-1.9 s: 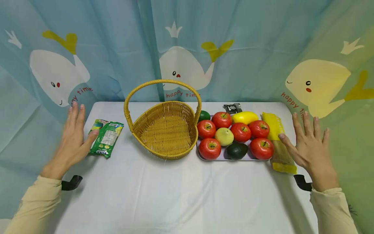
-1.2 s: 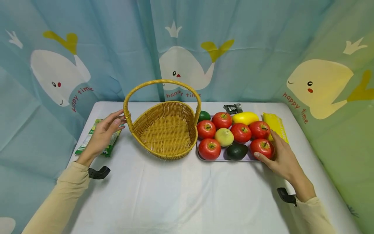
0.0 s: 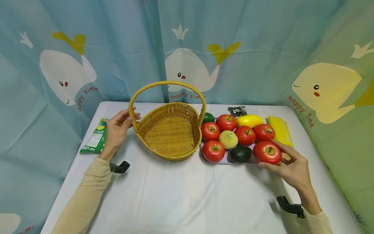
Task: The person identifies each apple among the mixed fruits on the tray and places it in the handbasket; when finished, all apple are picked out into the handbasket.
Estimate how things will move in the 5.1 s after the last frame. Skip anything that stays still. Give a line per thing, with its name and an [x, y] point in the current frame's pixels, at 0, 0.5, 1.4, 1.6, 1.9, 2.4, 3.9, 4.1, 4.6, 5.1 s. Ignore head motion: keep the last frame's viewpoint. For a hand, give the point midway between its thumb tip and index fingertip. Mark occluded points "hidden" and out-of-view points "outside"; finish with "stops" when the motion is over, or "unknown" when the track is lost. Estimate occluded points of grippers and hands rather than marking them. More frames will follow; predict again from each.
red apple: [267, 153] [253, 146] [215, 137] [208, 135] [194, 134] [178, 132] [162, 119] [161, 120] stops
right hand: [275, 153] [262, 146] [224, 135] [215, 134] [202, 133] [184, 130] [168, 118] [167, 119] [167, 121] [167, 122]

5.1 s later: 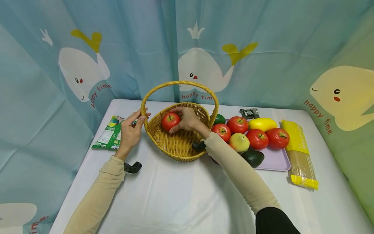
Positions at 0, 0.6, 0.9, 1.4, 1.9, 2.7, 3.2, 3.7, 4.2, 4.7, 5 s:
red apple: [224, 160] [224, 160] [224, 160] [224, 160] [224, 160] [226, 157] [227, 158] [226, 158] [219, 152] [208, 141] [202, 135]
right hand: [177, 122] [179, 121] [188, 124] [214, 141] [228, 153] [229, 157] [230, 155] [230, 157] [223, 149] [212, 136] [207, 131]

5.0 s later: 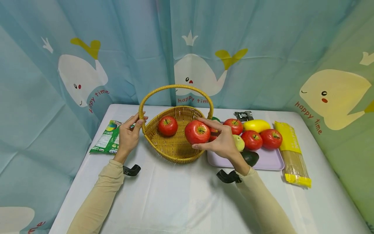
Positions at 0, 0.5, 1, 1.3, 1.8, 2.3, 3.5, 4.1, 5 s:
red apple: [198, 132] [188, 128] [183, 120] [181, 117] [184, 117] [185, 117] [184, 120] stops
right hand: [203, 131] [192, 126] [188, 118] [187, 115] [189, 115] [190, 116] [189, 119] [190, 120] [201, 133]

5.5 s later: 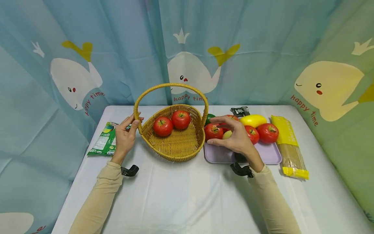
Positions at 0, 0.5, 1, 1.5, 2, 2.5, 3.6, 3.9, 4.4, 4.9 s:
red apple: [213, 133] [213, 133] [213, 132] [212, 132] [214, 130] [221, 125] [208, 132] [199, 135] [187, 132] [175, 130]
right hand: [217, 131] [218, 132] [218, 133] [217, 134] [219, 130] [225, 123] [214, 132] [205, 134] [192, 132] [180, 130]

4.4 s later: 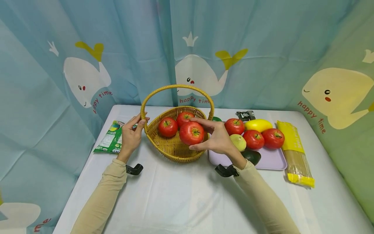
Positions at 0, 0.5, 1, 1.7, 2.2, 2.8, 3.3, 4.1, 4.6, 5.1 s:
red apple: [192, 133] [180, 130] [177, 129] [175, 134] [172, 135] [168, 141] [167, 141] [171, 144] stops
right hand: [197, 133] [185, 130] [182, 129] [181, 134] [178, 135] [174, 140] [174, 141] [178, 141] [188, 139] [211, 137]

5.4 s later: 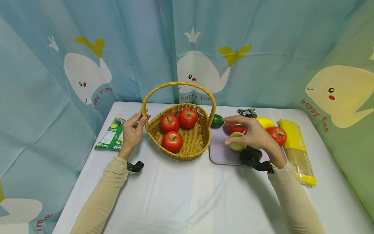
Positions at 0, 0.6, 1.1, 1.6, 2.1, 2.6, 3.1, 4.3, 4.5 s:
red apple: [276, 136] [276, 136] [276, 136] [275, 136] [277, 137] [278, 133] [260, 134] [212, 139] [206, 138]
right hand: [232, 132] [269, 128] [281, 135] [281, 134] [284, 134] [287, 130] [270, 132] [221, 138] [215, 137]

